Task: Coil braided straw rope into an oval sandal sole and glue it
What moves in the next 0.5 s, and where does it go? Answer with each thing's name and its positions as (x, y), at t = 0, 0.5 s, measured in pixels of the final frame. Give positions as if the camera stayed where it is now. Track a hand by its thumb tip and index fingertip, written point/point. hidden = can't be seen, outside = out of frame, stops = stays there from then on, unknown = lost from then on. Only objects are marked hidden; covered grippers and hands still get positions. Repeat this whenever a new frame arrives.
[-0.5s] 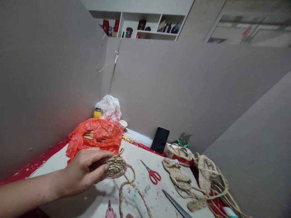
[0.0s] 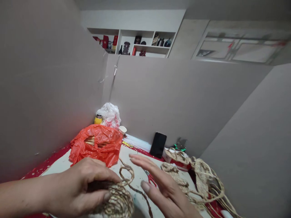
right hand: (146, 185)/(135, 165) (141, 192)/(135, 196)

